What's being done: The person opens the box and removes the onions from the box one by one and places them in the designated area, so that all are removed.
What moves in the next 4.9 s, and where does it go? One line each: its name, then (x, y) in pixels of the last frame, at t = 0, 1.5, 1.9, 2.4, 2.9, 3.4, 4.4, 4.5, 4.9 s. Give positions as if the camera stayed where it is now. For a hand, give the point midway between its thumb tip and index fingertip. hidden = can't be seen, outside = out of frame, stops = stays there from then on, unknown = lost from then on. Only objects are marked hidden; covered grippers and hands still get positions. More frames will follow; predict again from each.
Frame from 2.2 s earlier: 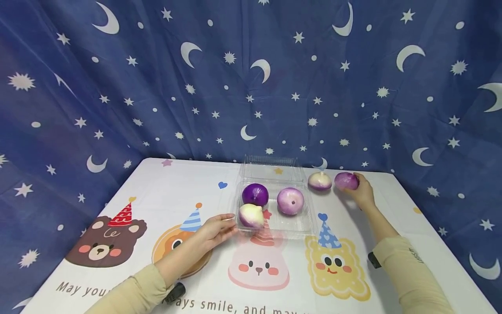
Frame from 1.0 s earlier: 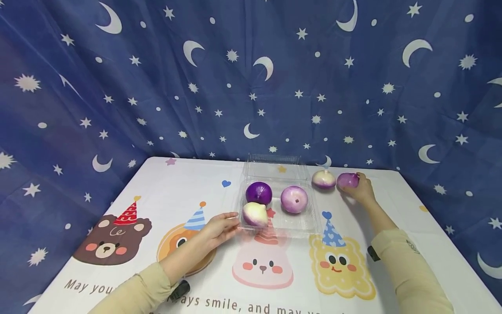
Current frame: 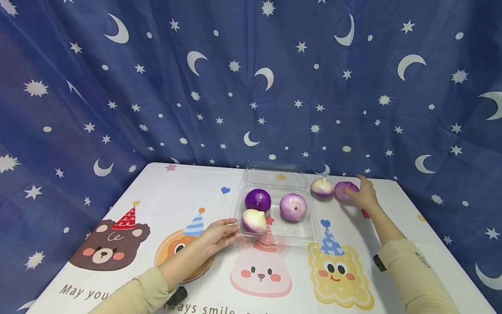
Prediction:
right hand: (351, 182) (328, 186) (312, 194) (292, 204) (274, 209) (269, 210) (261, 211) (260, 211) (258, 214)

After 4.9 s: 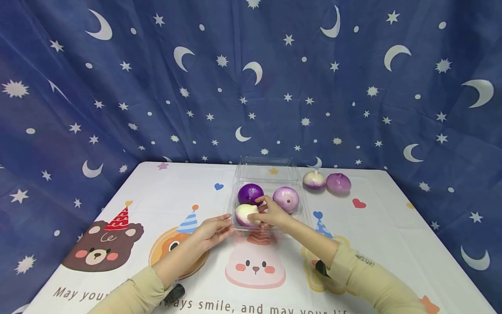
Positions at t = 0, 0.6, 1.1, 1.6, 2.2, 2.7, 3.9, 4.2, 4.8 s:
white-topped onion with purple base: (248, 215) (248, 215) (251, 215) (254, 214) (262, 212) (268, 199) (285, 199) (291, 198) (302, 192)
right hand: (251, 209) (249, 212) (253, 211) (257, 209) (264, 207) (272, 195) (289, 199) (294, 198) (305, 190)

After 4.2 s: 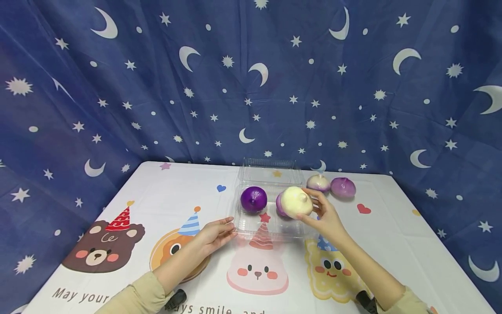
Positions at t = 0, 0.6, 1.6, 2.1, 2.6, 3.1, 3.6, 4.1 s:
white-topped onion with purple base: (296, 202) (307, 196) (332, 187) (342, 185) (352, 186) (362, 182) (371, 185) (370, 189)
right hand: (299, 202) (310, 194) (335, 185) (346, 182) (356, 183) (366, 180) (374, 183) (374, 188)

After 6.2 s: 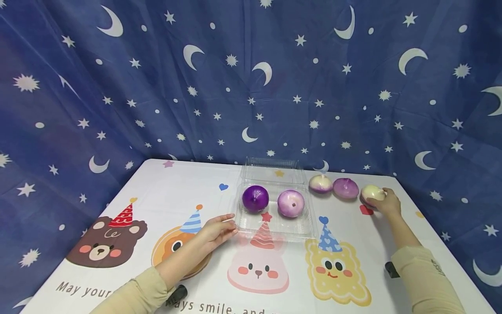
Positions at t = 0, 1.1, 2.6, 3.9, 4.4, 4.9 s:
right hand: (377, 194) (378, 189) (320, 187) (292, 194) (288, 198) (284, 202)

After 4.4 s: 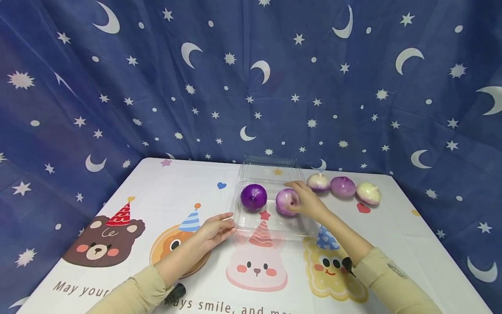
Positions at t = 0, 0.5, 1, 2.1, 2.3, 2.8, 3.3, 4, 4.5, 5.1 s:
purple onion with pale pink end: (288, 201) (288, 201) (288, 202) (288, 202) (287, 203) (287, 202) (293, 205) (305, 196) (316, 194) (325, 194)
right hand: (286, 196) (282, 201) (281, 200) (280, 201) (279, 201) (280, 200) (287, 204) (300, 197) (315, 194) (326, 192)

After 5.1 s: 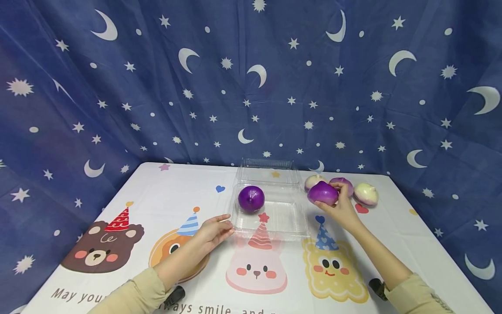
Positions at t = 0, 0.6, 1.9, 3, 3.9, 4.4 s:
purple onion with pale pink end: (322, 194) (326, 194) (321, 209) (316, 209) (318, 207) (321, 208)
right hand: (324, 193) (328, 194) (320, 208) (317, 209) (317, 206) (319, 200)

